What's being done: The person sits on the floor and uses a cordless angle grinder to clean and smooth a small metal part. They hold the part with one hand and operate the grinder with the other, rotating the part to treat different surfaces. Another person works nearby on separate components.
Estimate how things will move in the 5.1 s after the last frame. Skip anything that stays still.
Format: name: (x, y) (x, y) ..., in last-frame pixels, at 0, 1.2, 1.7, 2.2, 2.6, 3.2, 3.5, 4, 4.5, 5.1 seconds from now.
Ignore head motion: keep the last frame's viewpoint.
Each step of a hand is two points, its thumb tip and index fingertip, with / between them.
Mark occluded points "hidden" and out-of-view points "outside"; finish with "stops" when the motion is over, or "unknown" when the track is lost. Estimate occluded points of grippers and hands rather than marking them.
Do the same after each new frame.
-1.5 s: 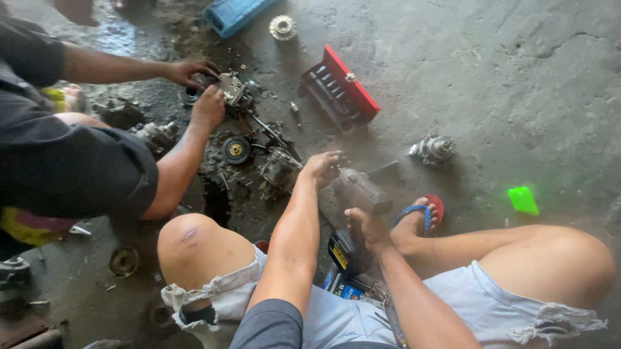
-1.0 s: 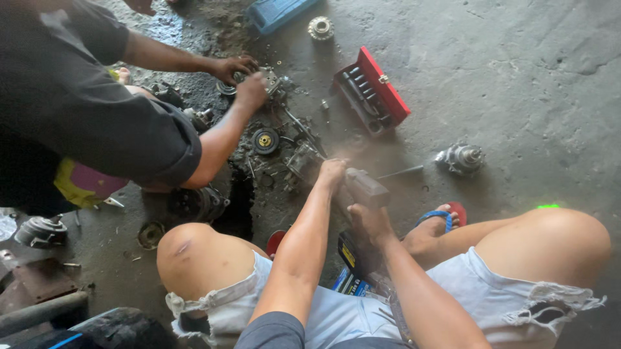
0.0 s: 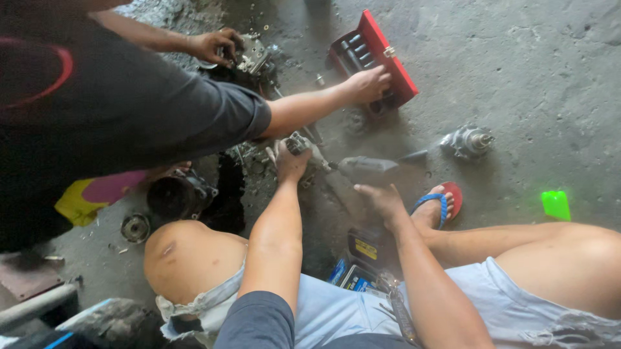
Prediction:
grey cordless power tool: (366, 184) (370, 176) (372, 178) (378, 174) (389, 167) (376, 173) (376, 172) (387, 167) (374, 170) (371, 172)
small cast metal housing: (294, 147) (297, 161) (299, 165) stops
left hand: (311, 148)/(288, 135) (320, 165)/(282, 159) (319, 169)/(281, 165) stops
right hand: (358, 189)/(358, 187) (367, 185)/(365, 191) (367, 189)/(365, 191) (372, 188)/(370, 188) (381, 180)/(382, 184) (372, 185)/(370, 189) (370, 187)/(369, 189) (380, 181)/(379, 181) (368, 180)/(366, 185) (367, 180)/(365, 186)

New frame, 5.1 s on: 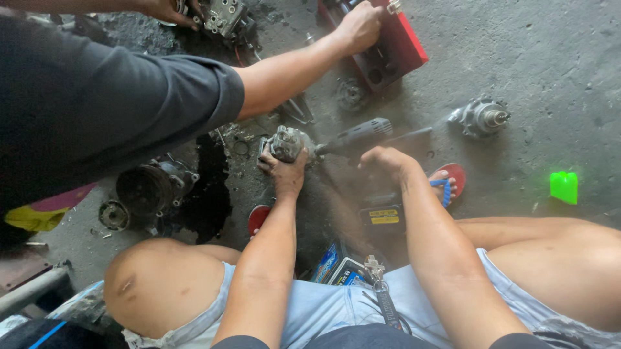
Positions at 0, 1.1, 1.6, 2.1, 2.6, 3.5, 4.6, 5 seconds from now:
grey cordless power tool: (367, 149) (364, 159) (363, 158) (381, 144) (361, 145) stops
left hand: (306, 151)/(265, 143) (305, 157)/(267, 149) (305, 157)/(265, 149) (304, 154)/(264, 145) (305, 157)/(265, 147) (306, 158)/(266, 151) (307, 157)/(267, 152) (307, 162)/(292, 152)
right hand: (362, 160)/(360, 165) (355, 174)/(354, 179) (356, 173)/(356, 175) (371, 160)/(370, 162) (351, 158)/(350, 162) (350, 158)/(349, 161) stops

